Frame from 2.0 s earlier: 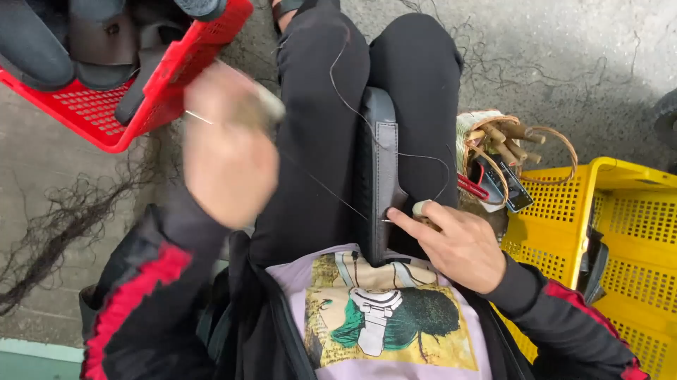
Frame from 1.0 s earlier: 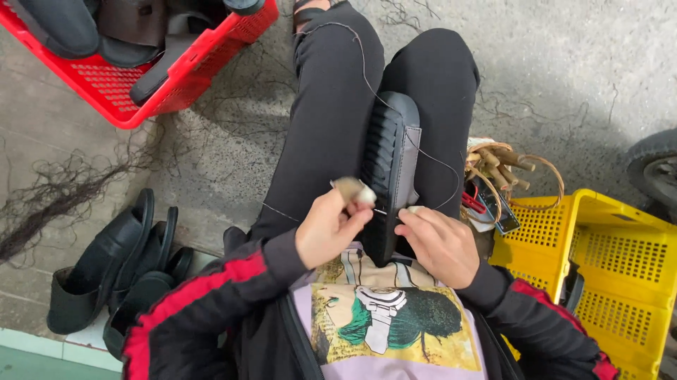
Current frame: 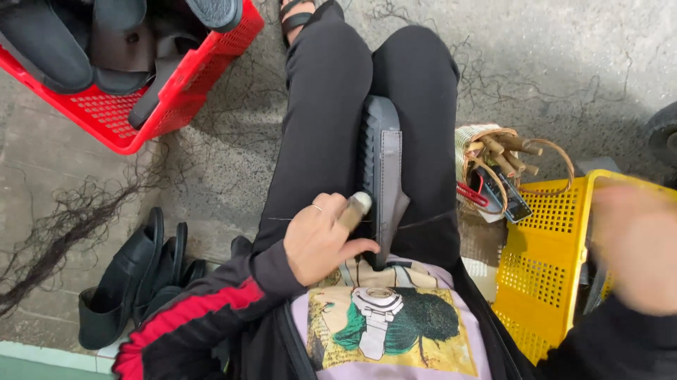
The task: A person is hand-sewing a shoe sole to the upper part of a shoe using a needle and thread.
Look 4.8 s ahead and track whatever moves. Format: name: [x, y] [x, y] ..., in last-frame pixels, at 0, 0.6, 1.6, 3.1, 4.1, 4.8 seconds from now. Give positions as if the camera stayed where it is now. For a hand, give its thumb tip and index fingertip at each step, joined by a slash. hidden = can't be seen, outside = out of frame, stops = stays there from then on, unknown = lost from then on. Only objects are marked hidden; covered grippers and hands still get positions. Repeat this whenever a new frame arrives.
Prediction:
wooden-handled sewing awl: [414, 247] [405, 240] [412, 214] hidden [416, 208] [396, 214]
long dark sewing thread: [423, 221] [354, 179] [297, 186] [423, 215] [405, 134] [407, 139]
left hand: [379, 254]/[359, 211] [332, 87]/[345, 128] [386, 235]/[367, 196] [385, 247]/[361, 220] [379, 217]/[368, 176] [360, 217]/[362, 204]
right hand: [592, 218]/[576, 194] [399, 233]/[395, 215] [419, 230]/[395, 214] [623, 185]/[611, 180] [421, 216]/[393, 201] [389, 224]/[388, 205]

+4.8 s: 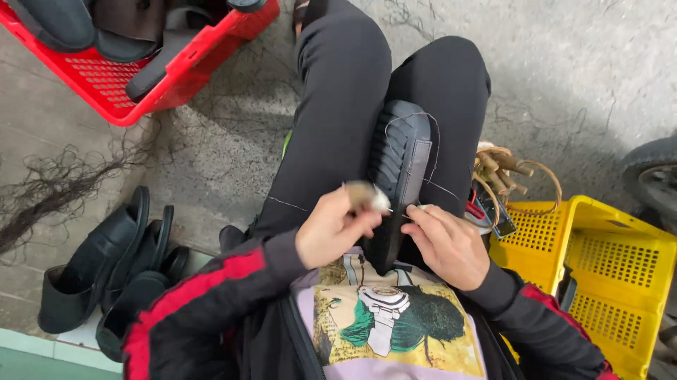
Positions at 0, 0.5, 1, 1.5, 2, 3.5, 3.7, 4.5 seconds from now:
black slide sandal with brown strap: [398, 182] [401, 180] [407, 186] [404, 187] [405, 185] [411, 190] [400, 190] [407, 186]
wooden-handled sewing awl: [413, 215] [431, 255] [434, 242] [436, 229] [438, 215] hidden [535, 196] [444, 212]
long dark sewing thread: [434, 142] [435, 159] [444, 214] [405, 186] [321, 157] [441, 233] [448, 214] [384, 186]
left hand: [378, 214]/[381, 202] [398, 227]/[397, 234] [402, 251]/[379, 208] [406, 111]/[421, 148] [397, 220]/[394, 171] [411, 249]/[393, 248] [385, 236]/[359, 208] [331, 102]/[325, 65]
right hand: [403, 224]/[406, 206] [451, 256]/[433, 242] [609, 229]/[613, 214] [425, 231]/[417, 224] [443, 222]/[416, 203] [506, 248]/[485, 243] [558, 230]/[537, 215] [446, 219]/[421, 199]

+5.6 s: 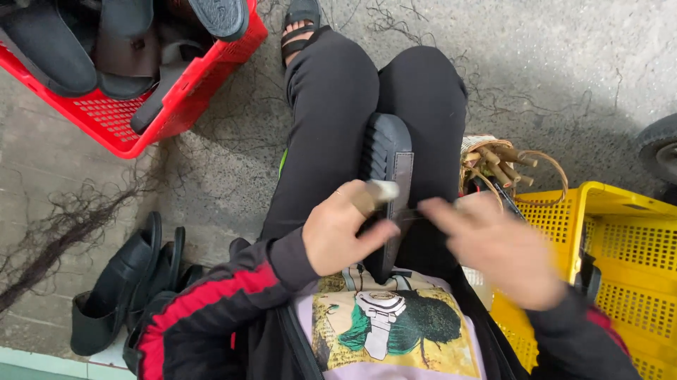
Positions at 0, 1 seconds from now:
long dark sewing thread: [410, 214] [376, 226]
left hand: [384, 221]/[385, 196] [393, 241]/[381, 240]
right hand: [453, 234]/[423, 215] [444, 237]/[437, 235]

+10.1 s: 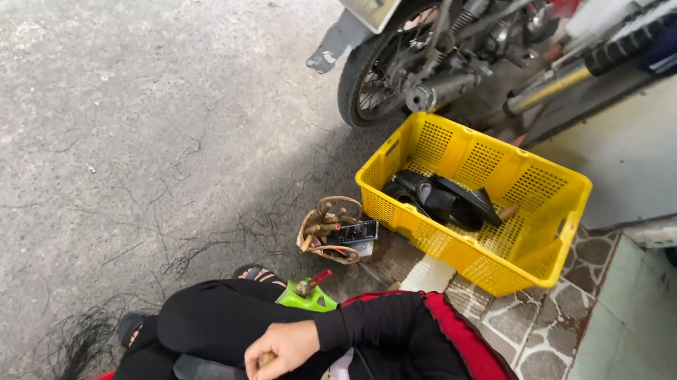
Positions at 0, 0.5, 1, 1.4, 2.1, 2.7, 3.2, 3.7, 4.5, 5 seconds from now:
black slide sandal with brown strap: [206, 370] [206, 370] [206, 370] [206, 370] outside outside outside stops
wooden-handled sewing awl: [266, 360] [303, 249] [311, 272] [298, 290] [252, 356] [253, 364] [245, 362] [258, 359] [251, 362] [249, 361]
long dark sewing thread: hidden [260, 348] [260, 348] [260, 348] [260, 348] outside outside outside stops
right hand: [258, 374]/[254, 375] [314, 257]/[303, 245] [314, 269]/[318, 269] [304, 263]/[298, 259] [261, 356]/[234, 378] [259, 370]/[250, 364] [255, 370]/[235, 375] [266, 353]/[252, 360] [257, 358]/[248, 363] [254, 355]/[249, 360]

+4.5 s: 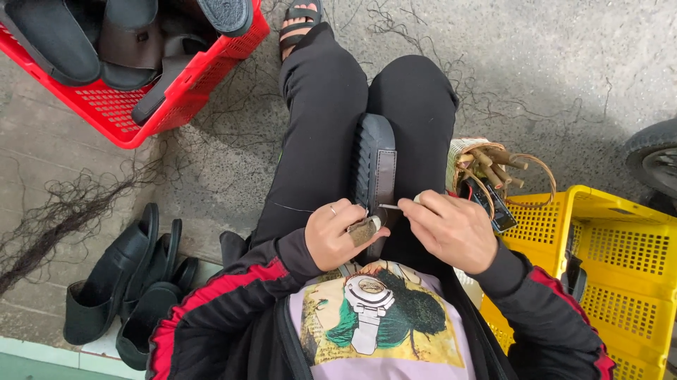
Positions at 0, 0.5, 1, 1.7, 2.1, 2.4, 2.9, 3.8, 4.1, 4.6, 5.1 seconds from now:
wooden-handled sewing awl: [405, 208] [410, 209] [411, 204] [411, 198] [411, 194] [391, 196] [401, 196] [421, 195] [409, 221] [406, 201] [477, 204]
long dark sewing thread: [296, 209] [299, 208] [417, 184] [343, 159] [302, 145] [340, 165] [400, 196] [382, 199] [403, 206] [296, 196] [408, 193]
left hand: [386, 222]/[371, 224] [389, 224]/[371, 227] [370, 218]/[343, 201] [305, 80]/[313, 101] [375, 208]/[364, 155] [372, 212]/[355, 187] [383, 193]/[379, 180] [385, 210]/[368, 212] [380, 221]/[371, 219] [380, 211]/[363, 213] [366, 207]/[340, 197]

